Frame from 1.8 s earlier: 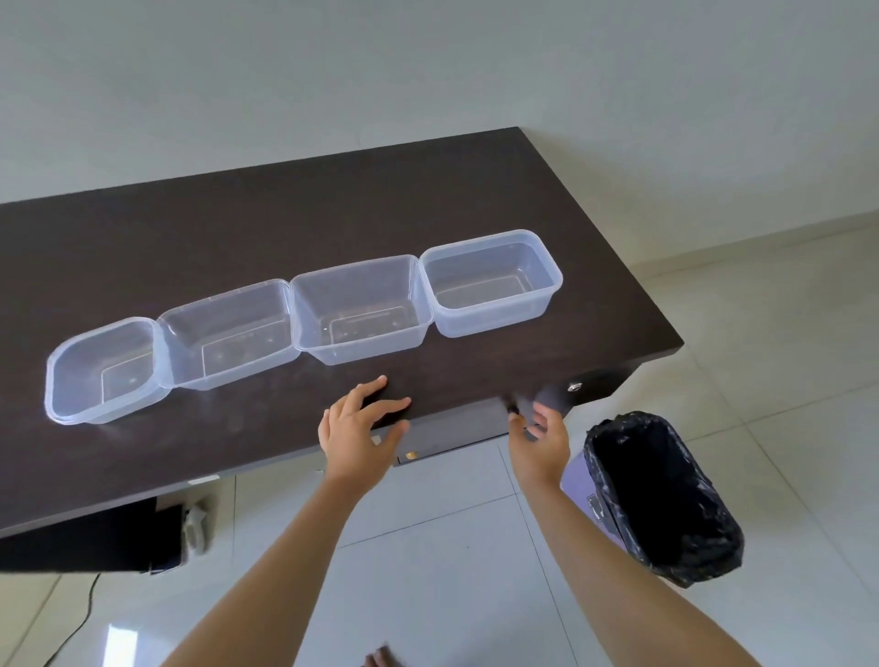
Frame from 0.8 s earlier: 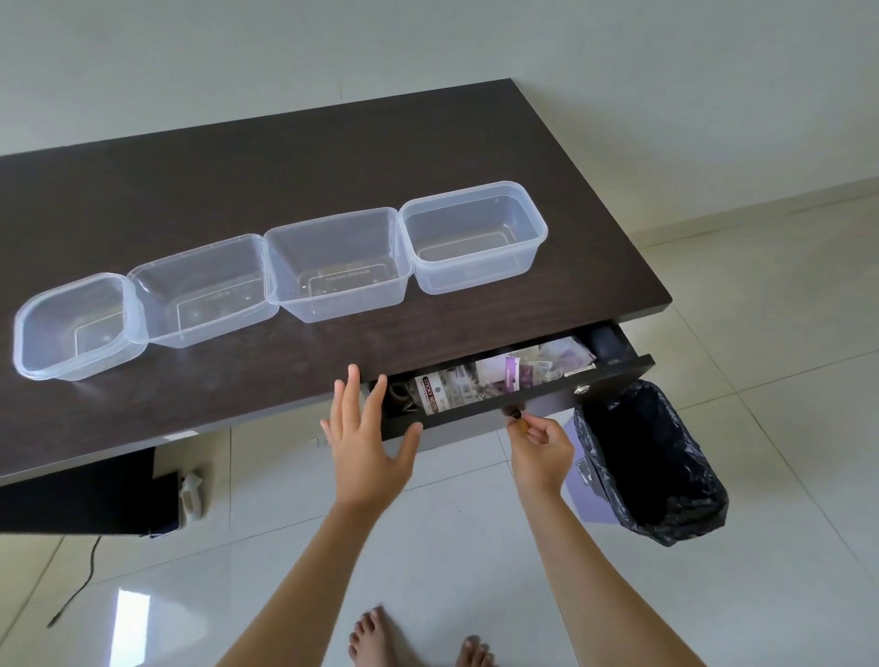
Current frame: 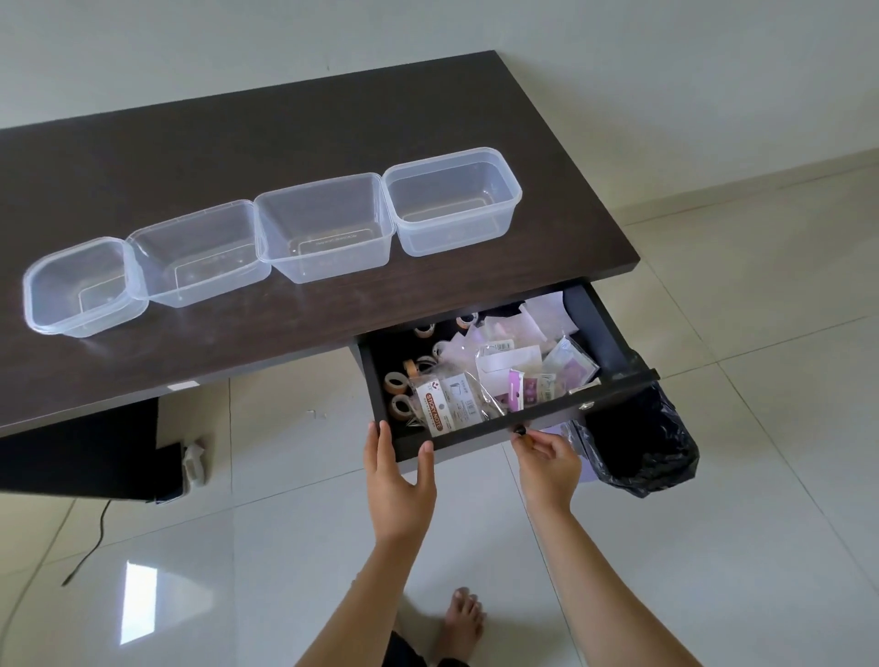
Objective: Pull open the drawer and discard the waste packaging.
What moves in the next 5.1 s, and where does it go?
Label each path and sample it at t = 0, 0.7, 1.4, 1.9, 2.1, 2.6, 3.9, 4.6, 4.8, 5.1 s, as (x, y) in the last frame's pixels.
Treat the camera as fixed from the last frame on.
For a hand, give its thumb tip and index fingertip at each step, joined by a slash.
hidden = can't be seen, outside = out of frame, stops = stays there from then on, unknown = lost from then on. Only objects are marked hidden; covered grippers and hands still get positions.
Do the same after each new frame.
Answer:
dark desk drawer: (494, 374) (506, 399) (489, 393) stops
bunch of empty plastic packaging: (483, 385) (483, 385) (483, 385) (507, 422) (500, 425) (506, 422) (681, 312) (710, 377) (676, 400) (652, 413)
left hand: (427, 445)/(384, 420) (439, 503)/(397, 469) (460, 478)/(426, 440) (491, 427)/(437, 390) (496, 424)/(449, 383) (496, 424)/(475, 405) (654, 298)/(648, 290) (694, 364)/(689, 350) (663, 384)/(656, 361) (654, 389)/(633, 358)
right hand: (517, 438)/(522, 433) (529, 487)/(538, 483) (566, 441)/(584, 423) (524, 435)/(545, 365) (519, 426)/(534, 378) (516, 419)/(512, 386) (679, 313)/(685, 303) (713, 377)/(713, 373) (682, 398)/(686, 401) (663, 405)/(666, 399)

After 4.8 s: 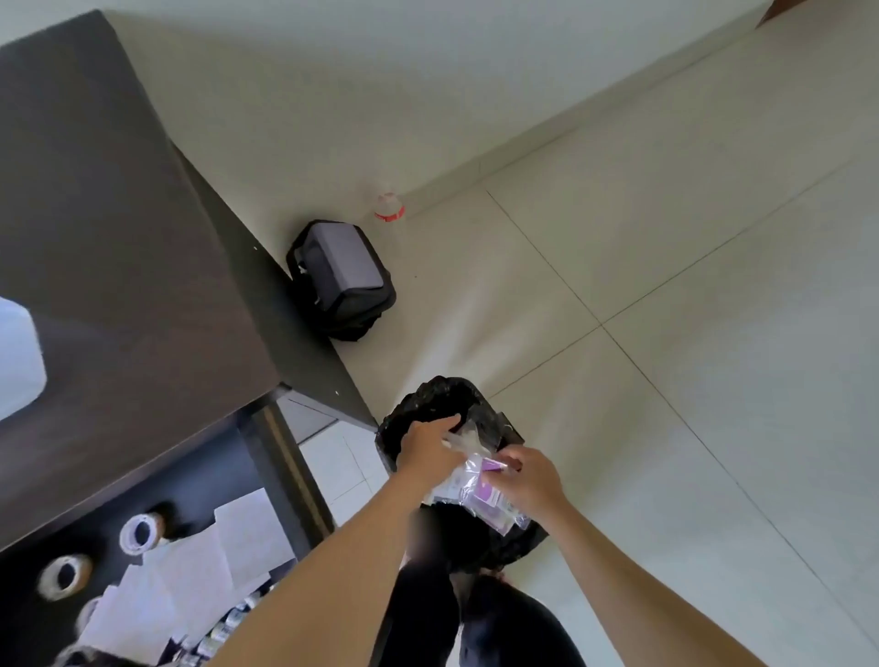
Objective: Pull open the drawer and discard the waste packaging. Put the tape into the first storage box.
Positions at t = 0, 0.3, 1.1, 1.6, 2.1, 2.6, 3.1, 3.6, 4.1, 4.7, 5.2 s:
bunch of empty plastic packaging: (478, 481) (466, 489) hidden hidden hidden hidden (435, 514) (435, 514) (435, 514) hidden hidden
clear and purple plastic wrapper: outside outside outside outside outside outside (304, 639) (427, 528) hidden hidden hidden
left hand: (465, 458)/(462, 417) (465, 454)/(445, 408) outside outside outside outside outside/(284, 642) outside/(289, 638) outside/(290, 640) outside outside
right hand: (485, 476)/(492, 478) (477, 476)/(493, 452) outside/(219, 666) outside outside outside (449, 468)/(452, 468) (479, 487)/(479, 473) (465, 497)/(456, 481) outside outside

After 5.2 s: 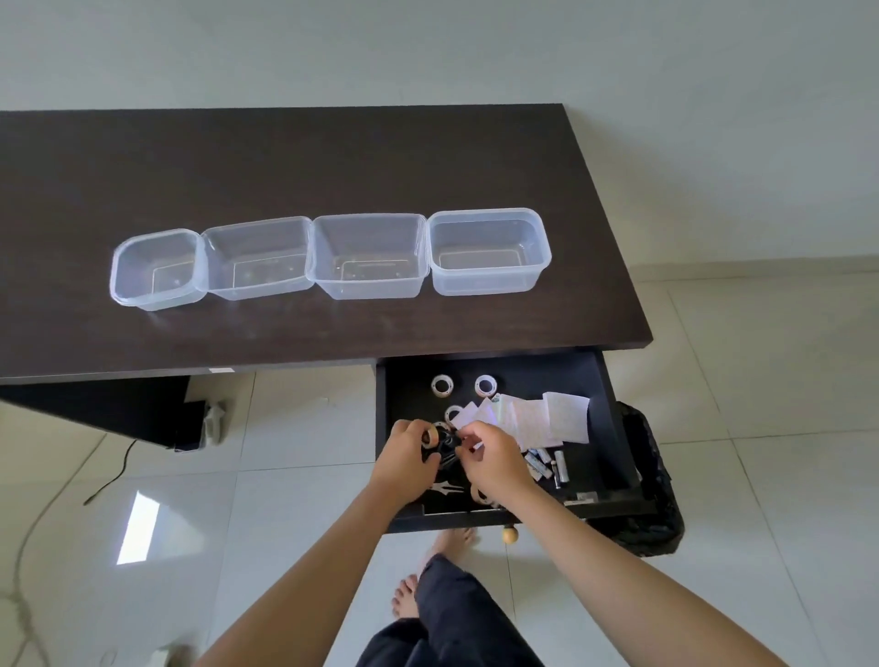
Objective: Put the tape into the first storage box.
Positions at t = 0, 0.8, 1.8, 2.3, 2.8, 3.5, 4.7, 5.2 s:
pair of orange tape rolls: (448, 399) (445, 396) (442, 407) (442, 404) (333, 364) (140, 270) (161, 279) (161, 279)
pair of orange tape rolls: (485, 386) (472, 397) (464, 411) (474, 402) (381, 357) (171, 266) (189, 276) (189, 276)
left hand: (437, 451)/(428, 421) (443, 407)/(444, 374) (440, 412)/(444, 399) (433, 404)/(442, 396) (328, 373)/(332, 356) (135, 271)/(141, 258) (429, 426)/(434, 403) (429, 441)/(446, 424)
right hand: (460, 447)/(457, 435) (457, 406)/(468, 393) (470, 400)/(469, 399) (476, 399)/(475, 390) (374, 349)/(373, 341) (155, 259)/(153, 242) (476, 457)/(470, 449) (482, 470)/(475, 475)

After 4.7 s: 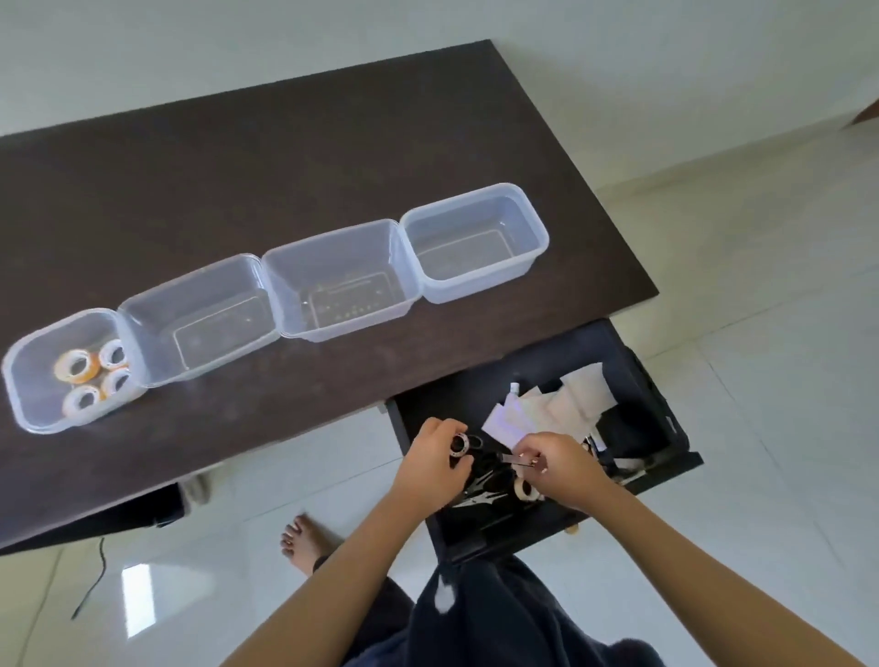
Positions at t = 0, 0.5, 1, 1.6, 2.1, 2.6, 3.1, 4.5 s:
pair of orange tape rolls: (448, 485) (448, 485) (450, 483) (451, 494) (451, 492) (458, 452) (177, 407) (45, 385)
pair of orange tape rolls: (526, 488) (527, 491) (485, 447) (485, 453) (491, 452) (496, 433) (245, 381) (47, 360)
left hand: (470, 454)/(465, 425) (465, 460)/(473, 435) (455, 448)/(461, 425) (450, 506)/(452, 483) (450, 487)/(454, 481) (462, 444)/(460, 436) (184, 399)/(183, 389) (85, 394)/(44, 342)
right hand: (524, 468)/(514, 460) (525, 471)/(517, 476) (496, 438)/(491, 433) (491, 447)/(480, 436) (503, 453)/(499, 461) (502, 433)/(492, 425) (253, 391)/(244, 374) (102, 376)/(86, 353)

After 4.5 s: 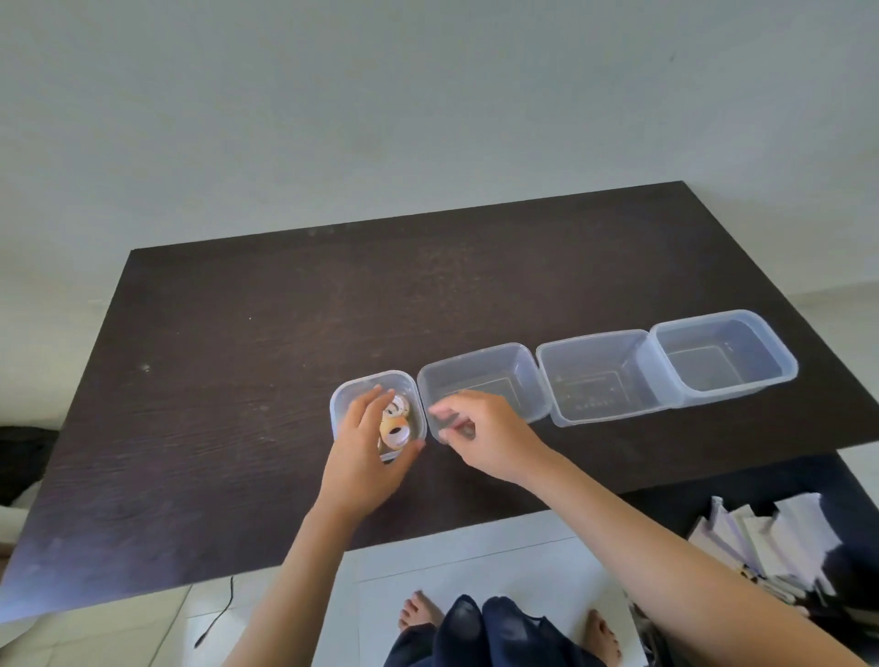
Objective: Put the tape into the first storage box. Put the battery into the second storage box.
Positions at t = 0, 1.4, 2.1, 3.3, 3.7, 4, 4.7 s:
handful of white batteries: outside outside outside outside (876, 577) stops
pink patterned paper pad: (717, 542) (717, 542) (723, 557) (671, 532) (635, 524) (608, 525) (608, 525)
left hand: (421, 442)/(394, 394) (727, 627)/(694, 559) (755, 584)/(718, 502) (696, 524)/(693, 505) (669, 520)/(658, 488) (696, 540)/(684, 521) (699, 535)/(701, 532)
right hand: (442, 430)/(429, 409) (808, 585)/(825, 602) (798, 560)/(771, 546) (788, 567)/(768, 541) (774, 563)/(759, 541) (789, 559)/(772, 524) (770, 540)/(754, 507)

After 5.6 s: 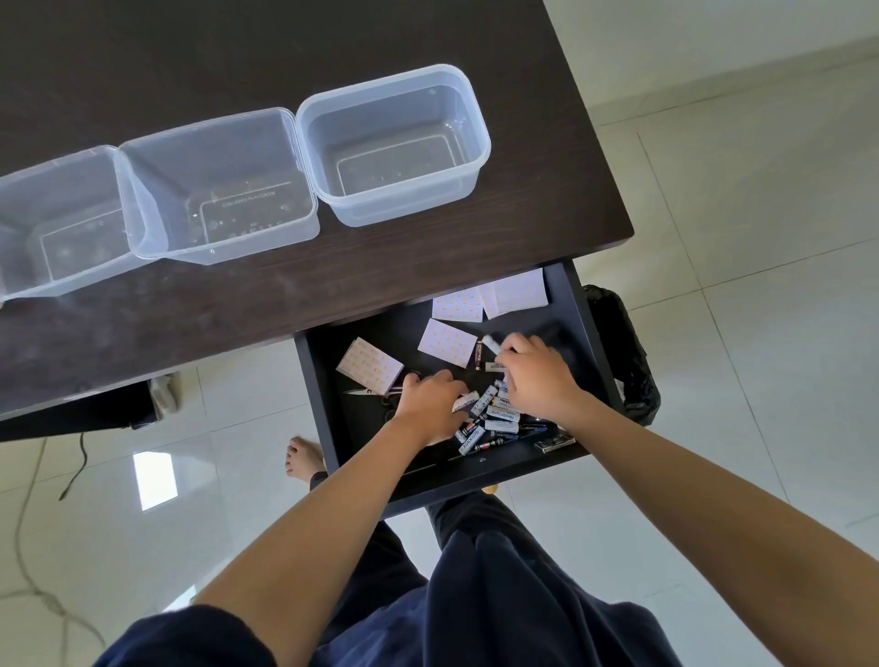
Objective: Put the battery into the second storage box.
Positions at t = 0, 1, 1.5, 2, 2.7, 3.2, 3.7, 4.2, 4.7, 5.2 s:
handful of white batteries: (470, 417) (486, 423) (491, 427) (491, 432) (491, 435) (463, 427) (208, 374) outside (0, 244) outside
handful of white batteries: (500, 399) (511, 416) (516, 417) (516, 420) (515, 414) (522, 387) (295, 336) outside (54, 233) (4, 232)
left hand: (467, 410)/(466, 388) (489, 444)/(485, 400) (495, 443)/(495, 412) (498, 437)/(500, 426) (493, 447)/(503, 429) (466, 436)/(473, 415) (239, 380)/(243, 348) outside (18, 254)/(34, 214) (110, 316)/(106, 288)
right hand: (510, 374)/(499, 357) (513, 437)/(500, 396) (510, 442)/(509, 418) (505, 446)/(515, 433) (514, 450)/(519, 432) (509, 413)/(504, 402) (285, 372)/(278, 358) (22, 242)/outside (66, 244)/(67, 217) (121, 294)/(110, 278)

